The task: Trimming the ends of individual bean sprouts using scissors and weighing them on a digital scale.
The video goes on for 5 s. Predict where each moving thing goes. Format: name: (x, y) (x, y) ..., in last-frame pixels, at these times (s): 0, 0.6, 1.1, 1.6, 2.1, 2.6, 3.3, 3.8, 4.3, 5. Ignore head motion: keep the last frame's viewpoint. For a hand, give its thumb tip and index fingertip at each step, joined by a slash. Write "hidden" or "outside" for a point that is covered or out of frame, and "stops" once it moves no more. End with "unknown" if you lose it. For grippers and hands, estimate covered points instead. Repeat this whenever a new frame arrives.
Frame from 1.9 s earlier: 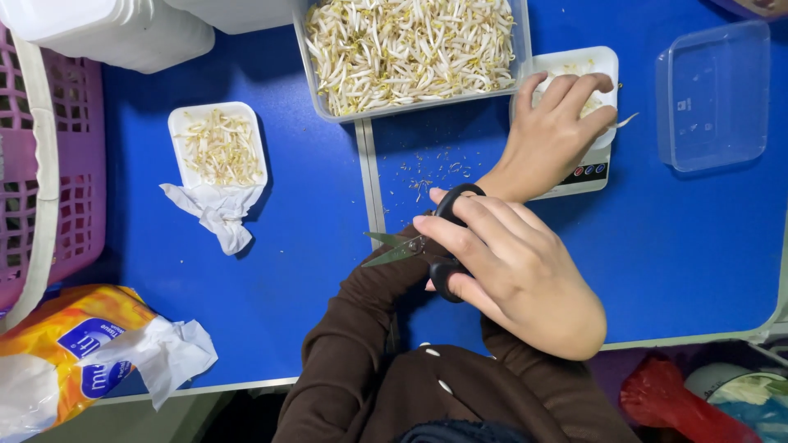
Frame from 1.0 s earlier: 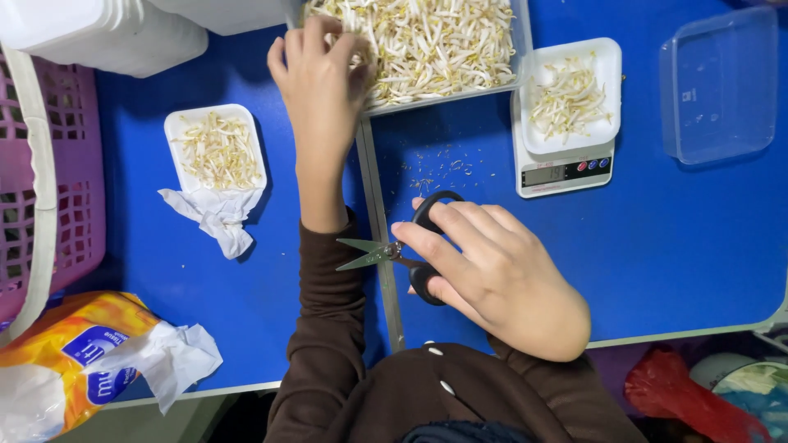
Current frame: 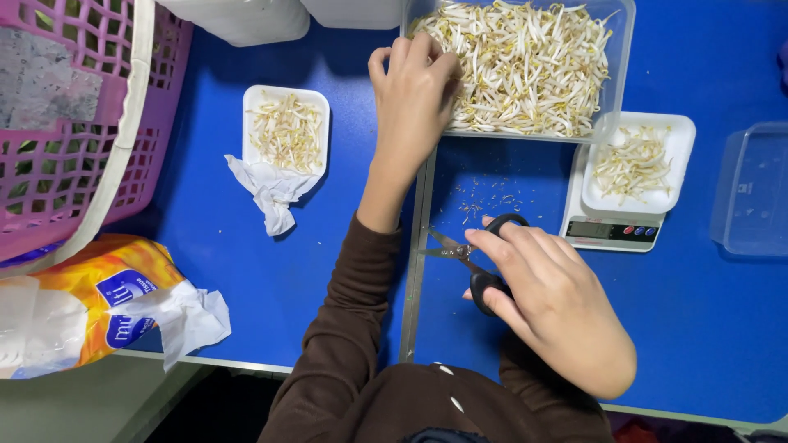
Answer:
black-handled scissors: (474, 256) (511, 223) (505, 237) (538, 276) (544, 288) (536, 279) (497, 262) (493, 260) (502, 246) (517, 223)
bean sprout: hidden (471, 138) (483, 164) hidden hidden hidden hidden hidden hidden hidden
left hand: (448, 78)/(451, 80) (458, 137)/(462, 137) (473, 161)/(478, 156) (616, 168)/(627, 181) (666, 161)/(654, 166) (516, 89)/(532, 73) (448, 75)/(474, 72) (474, 63)/(462, 51) (472, 72)/(480, 73) (459, 175)/(479, 172)
right hand: (482, 285)/(471, 237) (489, 254)/(518, 198) (475, 272)/(506, 212) (506, 309)/(538, 253) (511, 306)/(544, 264) (509, 311)/(542, 258) (487, 295)/(493, 246) (486, 295)/(491, 243) (485, 285)/(501, 228) (486, 257)/(518, 204)

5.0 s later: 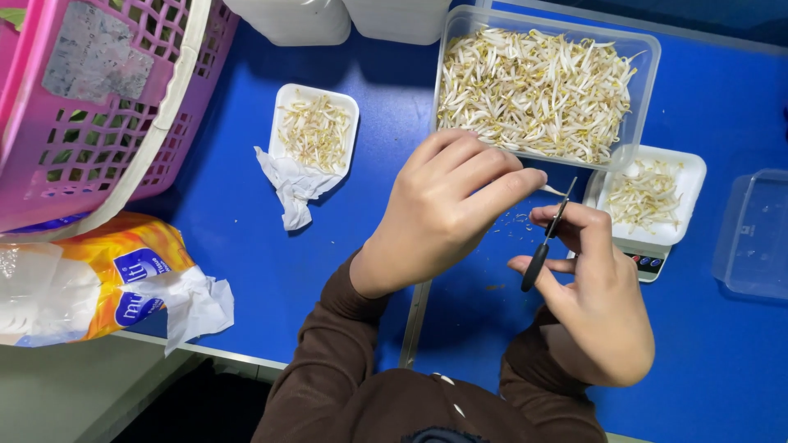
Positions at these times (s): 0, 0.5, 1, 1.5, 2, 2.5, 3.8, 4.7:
black-handled scissors: (550, 234) (551, 234) (549, 233) (553, 233) (554, 219) (546, 217) (531, 224) (542, 252)
bean sprout: (552, 190) (551, 193) (547, 194) (544, 194) (518, 202) (524, 193) hidden hidden
left hand: (520, 178)/(536, 177) (525, 180)/(536, 179) (521, 178)/(532, 181) (516, 176)/(529, 179) (488, 162)/(498, 187) (487, 163)/(497, 187) (483, 165)/(489, 185) (461, 137)/(491, 126)
right hand: (517, 265)/(553, 216) (514, 269)/(550, 218) (524, 264)/(552, 219) (544, 258)/(553, 219) (528, 251)/(562, 197) (522, 250)/(551, 199) (514, 255)/(537, 204) (526, 278)/(553, 228)

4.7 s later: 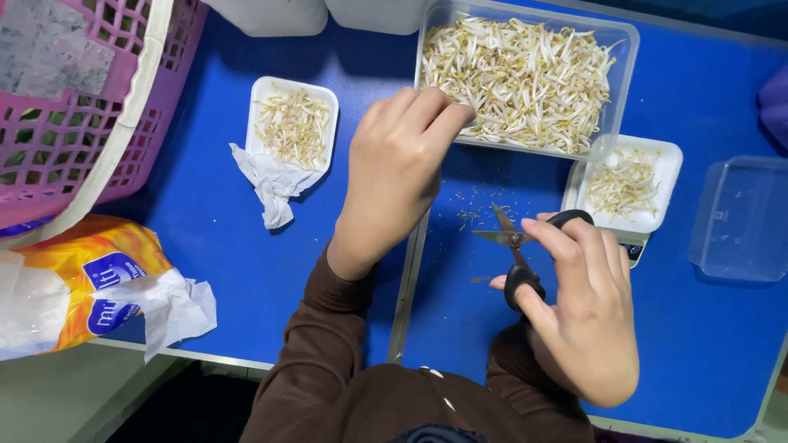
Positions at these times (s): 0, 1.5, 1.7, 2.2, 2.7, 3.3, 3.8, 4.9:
black-handled scissors: (521, 246) (478, 280) (472, 282) (472, 278) (469, 274) (472, 271) (494, 265) (541, 243)
bean sprout: hidden hidden hidden hidden hidden hidden (498, 102) (510, 194)
left hand: (437, 131)/(466, 120) (461, 90)/(472, 89) (463, 84)/(471, 92) (444, 96)/(466, 97) (458, 95)/(467, 97) (449, 87)/(461, 92) (488, 98)/(477, 61) (482, 184)/(509, 194)
right hand: (506, 272)/(531, 222) (488, 307)/(483, 258) (476, 310)/(475, 263) (481, 303)/(478, 256) (474, 300)/(470, 253) (480, 300)/(474, 251) (485, 297)/(498, 244) (510, 269)/(553, 216)

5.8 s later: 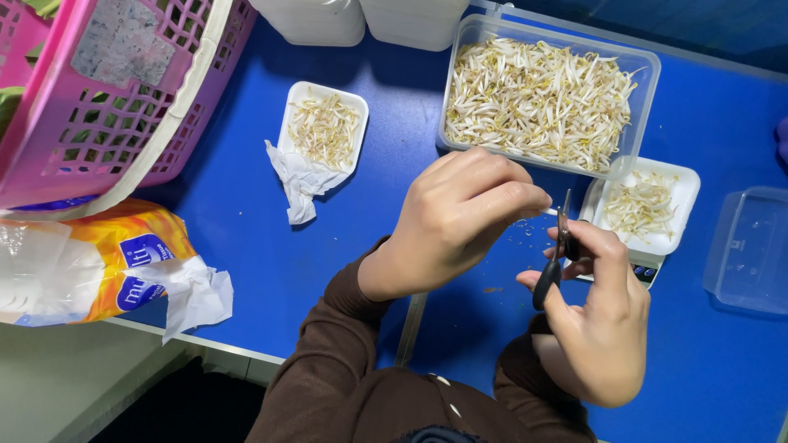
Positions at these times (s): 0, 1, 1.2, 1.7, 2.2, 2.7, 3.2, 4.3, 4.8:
black-handled scissors: (558, 245) (557, 237) (552, 233) (543, 231) (570, 242) (559, 249) (557, 250) (458, 313) (468, 306)
left hand: (539, 203)/(542, 202) (497, 184)/(526, 188) (494, 192)/(530, 204) (488, 185)/(493, 207) (475, 186)/(530, 178) (482, 192)/(575, 207) (471, 203)/(492, 203) (601, 260)/(638, 259) (681, 218)/(708, 201)
right hand: (520, 273)/(570, 227) (524, 263)/(577, 212) (526, 261)/(571, 208) (520, 262)/(560, 203) (527, 264)/(585, 208) (510, 305)/(634, 201) (508, 308)/(626, 203) (451, 339)/(446, 288) (473, 325)/(459, 267)

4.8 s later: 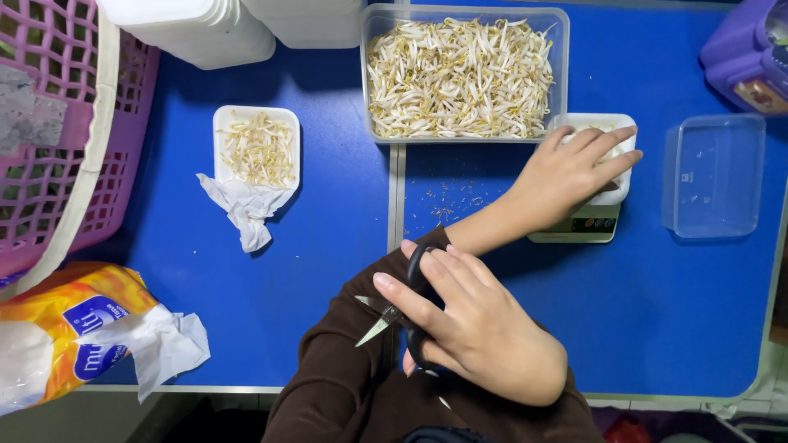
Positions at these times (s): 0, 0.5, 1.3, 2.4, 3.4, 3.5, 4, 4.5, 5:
black-handled scissors: (406, 313) (412, 296) (410, 291) (417, 283) (476, 239) (475, 239) (477, 240) (477, 239) (470, 222)
bean sprout: hidden hidden hidden hidden (455, 213) (455, 213) (449, 215) (443, 217) (392, 214)
left hand: (615, 172)/(633, 152) (437, 88)/(450, 68) (445, 89)/(453, 89) (420, 99)/(445, 83) (445, 212)/(441, 210) (440, 211)/(442, 213) (432, 216)/(435, 221) (430, 219)/(432, 220) (391, 188)/(423, 212)
right hand: (421, 328)/(383, 278) (417, 319)/(388, 264) (416, 318)/(389, 255) (430, 312)/(402, 246) (445, 286)/(464, 217) (442, 284)/(466, 213) (443, 284)/(470, 218) (475, 269)/(466, 217) (459, 248)/(479, 193)

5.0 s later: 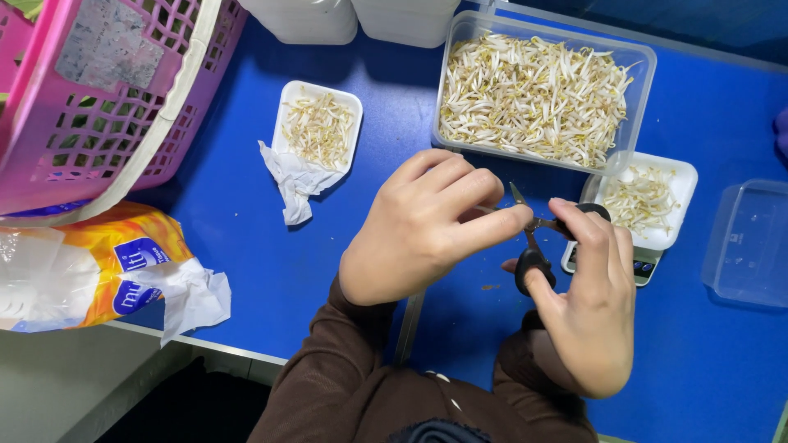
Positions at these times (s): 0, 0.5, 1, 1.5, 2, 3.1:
black-handled scissors: (539, 234) (535, 232) (542, 232) (550, 252) (548, 256) (511, 242)
bean sprout: (485, 209) (476, 190) (468, 174) hidden hidden hidden
left hand: (490, 183)/(517, 213) (490, 188)/(512, 203) (443, 164)/(457, 171) (613, 222)/(623, 224) (643, 207)/(669, 198) (503, 99)/(510, 107)
right hand: (520, 257)/(558, 206) (514, 256)/(553, 205) (516, 258)/(563, 203) (526, 272)/(572, 223) (520, 277)/(568, 224) (503, 275)/(516, 216)

